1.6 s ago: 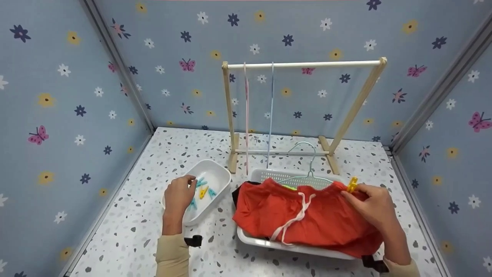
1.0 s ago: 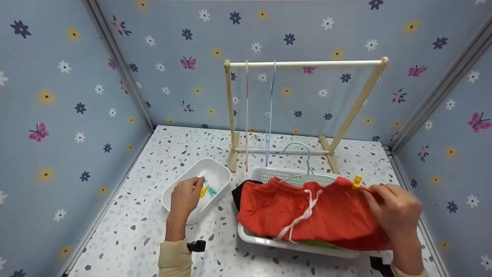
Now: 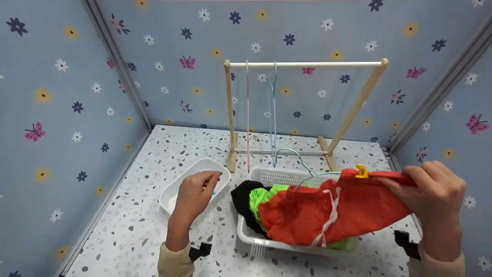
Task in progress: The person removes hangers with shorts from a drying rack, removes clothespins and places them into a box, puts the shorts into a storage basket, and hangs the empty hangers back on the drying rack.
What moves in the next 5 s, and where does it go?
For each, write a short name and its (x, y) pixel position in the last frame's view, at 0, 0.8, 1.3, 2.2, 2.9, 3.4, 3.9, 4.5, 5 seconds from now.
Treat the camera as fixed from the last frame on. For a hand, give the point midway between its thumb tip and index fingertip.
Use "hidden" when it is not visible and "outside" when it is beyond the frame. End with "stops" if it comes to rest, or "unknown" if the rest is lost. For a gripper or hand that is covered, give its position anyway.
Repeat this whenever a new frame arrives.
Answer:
red drawstring shorts: (334, 208) (313, 211) (310, 212) stops
mint green wire hanger: (313, 175) (269, 182) (245, 175) (241, 175) (254, 181) (263, 184) stops
yellow clothespin: (361, 172) (307, 178) (298, 179) (297, 183) (285, 183) (253, 181) (219, 176) (201, 178) (196, 182)
left hand: (216, 174) (276, 179) (287, 178) (284, 181) (270, 181) (244, 179) (218, 172) (199, 171) (195, 175)
right hand: (383, 176) (336, 167) (331, 169) (326, 175) (326, 174) (327, 175) (330, 176) (332, 177) (333, 178)

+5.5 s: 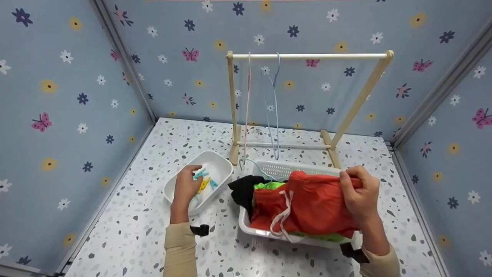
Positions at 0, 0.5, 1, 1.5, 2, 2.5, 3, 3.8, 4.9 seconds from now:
red drawstring shorts: (309, 204) (309, 206) (312, 206) (317, 207) (313, 200) (306, 198) (299, 196) (286, 198) (282, 199)
mint green wire hanger: (266, 175) (268, 176) (278, 175) (289, 173) (301, 162) (312, 156) (296, 157) (275, 160) (280, 165)
left hand: (197, 167) (200, 166) (211, 172) (222, 176) (233, 172) (236, 163) (228, 162) (243, 164) (250, 166)
right hand: (336, 172) (334, 178) (329, 177) (351, 177) (366, 174) (365, 171) (348, 168) (321, 169) (295, 170)

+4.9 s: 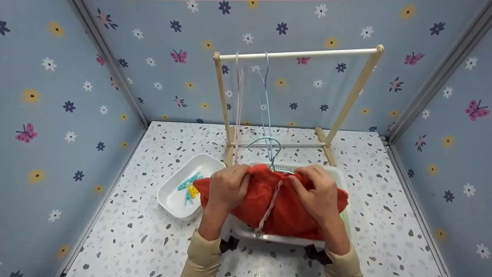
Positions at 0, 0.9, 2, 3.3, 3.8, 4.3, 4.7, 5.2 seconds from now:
mint green wire hanger: (272, 168) (264, 168) (262, 166) (263, 165) (272, 168) (292, 174) (319, 187) (349, 194)
left hand: (242, 169) (234, 168) (234, 168) (236, 168) (242, 170) (260, 173) (281, 179) (306, 185)
right hand: (287, 172) (319, 181) (340, 186) (330, 192) (328, 195) (311, 179) (305, 177) (331, 186)

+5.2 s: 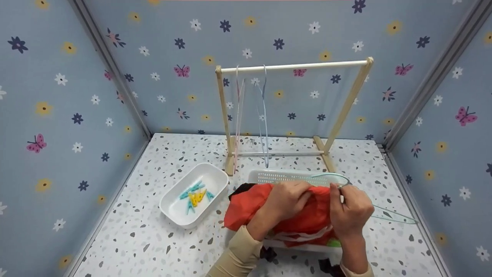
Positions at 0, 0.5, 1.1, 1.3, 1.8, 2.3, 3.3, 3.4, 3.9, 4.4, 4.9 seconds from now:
mint green wire hanger: (346, 195) (342, 199) (345, 198) (343, 197) (352, 197) (360, 199) (365, 210) (363, 209) (348, 206) (334, 189) (317, 163)
left hand: (305, 189) (305, 192) (289, 192) (283, 191) (275, 185) (273, 187) (265, 190) (263, 191) (247, 186) (220, 152) (211, 113)
right hand: (329, 188) (324, 187) (328, 187) (329, 188) (338, 188) (350, 193) (358, 200) (356, 202) (347, 203) (334, 186) (313, 154)

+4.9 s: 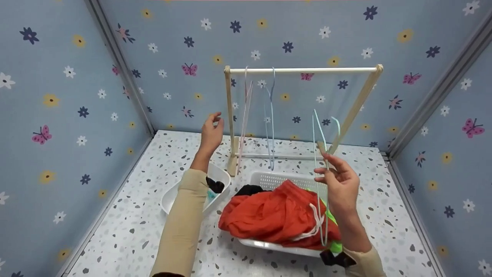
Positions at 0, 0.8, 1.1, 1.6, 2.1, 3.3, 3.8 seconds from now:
mint green wire hanger: (324, 168) (299, 131) (293, 119) (287, 116) (285, 120) (287, 121) (290, 120)
left hand: (217, 113) (223, 92) (226, 90) (226, 91) (227, 91) (226, 99) (211, 120)
right hand: (319, 159) (293, 118) (289, 105) (281, 102) (278, 107) (292, 136) (311, 147)

